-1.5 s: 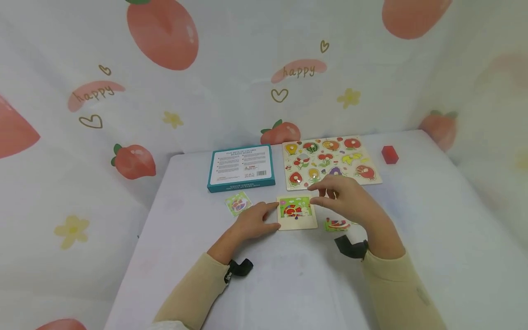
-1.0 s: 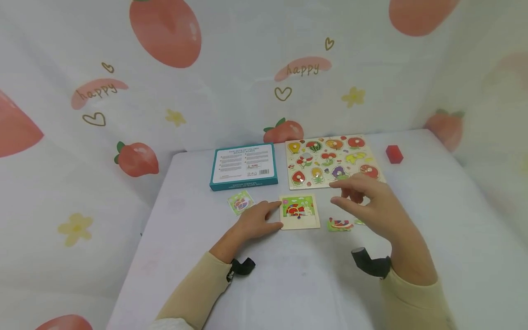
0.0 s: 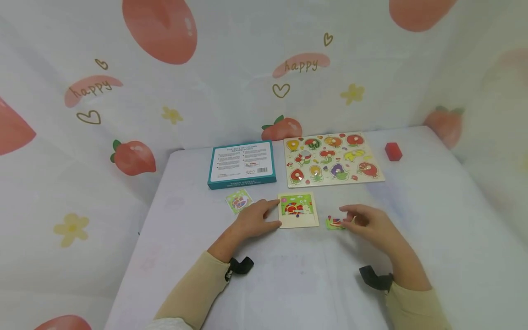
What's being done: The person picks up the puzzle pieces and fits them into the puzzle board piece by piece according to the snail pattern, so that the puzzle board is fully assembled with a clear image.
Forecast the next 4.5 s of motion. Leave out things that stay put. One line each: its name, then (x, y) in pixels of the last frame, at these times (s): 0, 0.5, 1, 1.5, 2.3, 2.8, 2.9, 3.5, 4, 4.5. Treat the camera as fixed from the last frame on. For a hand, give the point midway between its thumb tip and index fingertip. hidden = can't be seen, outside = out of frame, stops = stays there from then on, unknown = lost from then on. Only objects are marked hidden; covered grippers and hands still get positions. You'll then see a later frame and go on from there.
green corner puzzle piece with red patch: (332, 223) (331, 222) (331, 221) (331, 223) (337, 215) (329, 193) (326, 191) (300, 197) (287, 204) (285, 209)
right hand: (339, 219) (327, 224) (326, 224) (327, 226) (333, 217) (327, 198) (324, 195) (295, 201) (281, 207) (282, 213)

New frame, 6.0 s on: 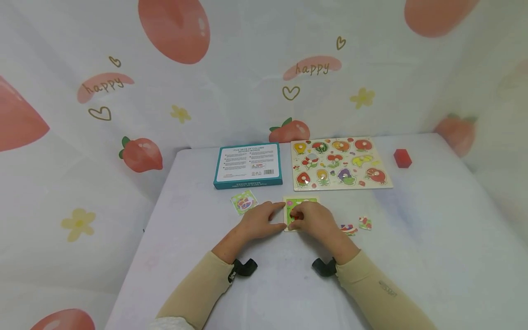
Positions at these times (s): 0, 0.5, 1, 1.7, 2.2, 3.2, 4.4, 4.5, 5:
right hand: (288, 225) (289, 225) (290, 221) (292, 224) (289, 224) (294, 219) (344, 213) (347, 215) (353, 225)

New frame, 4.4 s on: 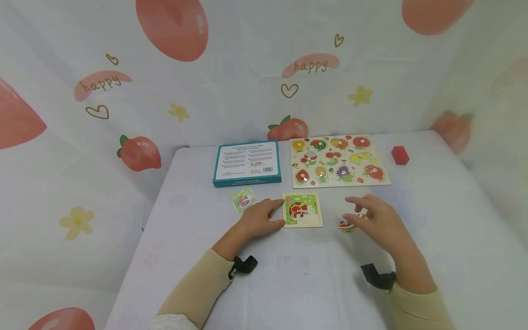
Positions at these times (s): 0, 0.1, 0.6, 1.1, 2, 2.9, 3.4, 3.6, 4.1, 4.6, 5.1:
puzzle piece with purple and red snail shell: (346, 225) (346, 225) (346, 225) (346, 225) (349, 203) (311, 205) (302, 214) (300, 216) stops
right hand: (343, 210) (346, 212) (352, 222) (347, 229) (349, 208) (312, 208) (303, 218) (302, 220) stops

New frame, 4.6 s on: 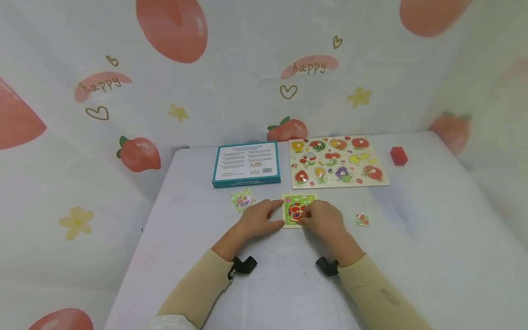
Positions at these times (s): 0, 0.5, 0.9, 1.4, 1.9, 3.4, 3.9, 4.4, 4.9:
green corner puzzle piece with pink spots: (362, 219) (362, 219) (362, 219) hidden hidden (363, 220) (365, 210) (360, 200) (341, 195)
right hand: (301, 226) (299, 222) (301, 218) (319, 212) (340, 208) (366, 226) (367, 216) (362, 204) (343, 199)

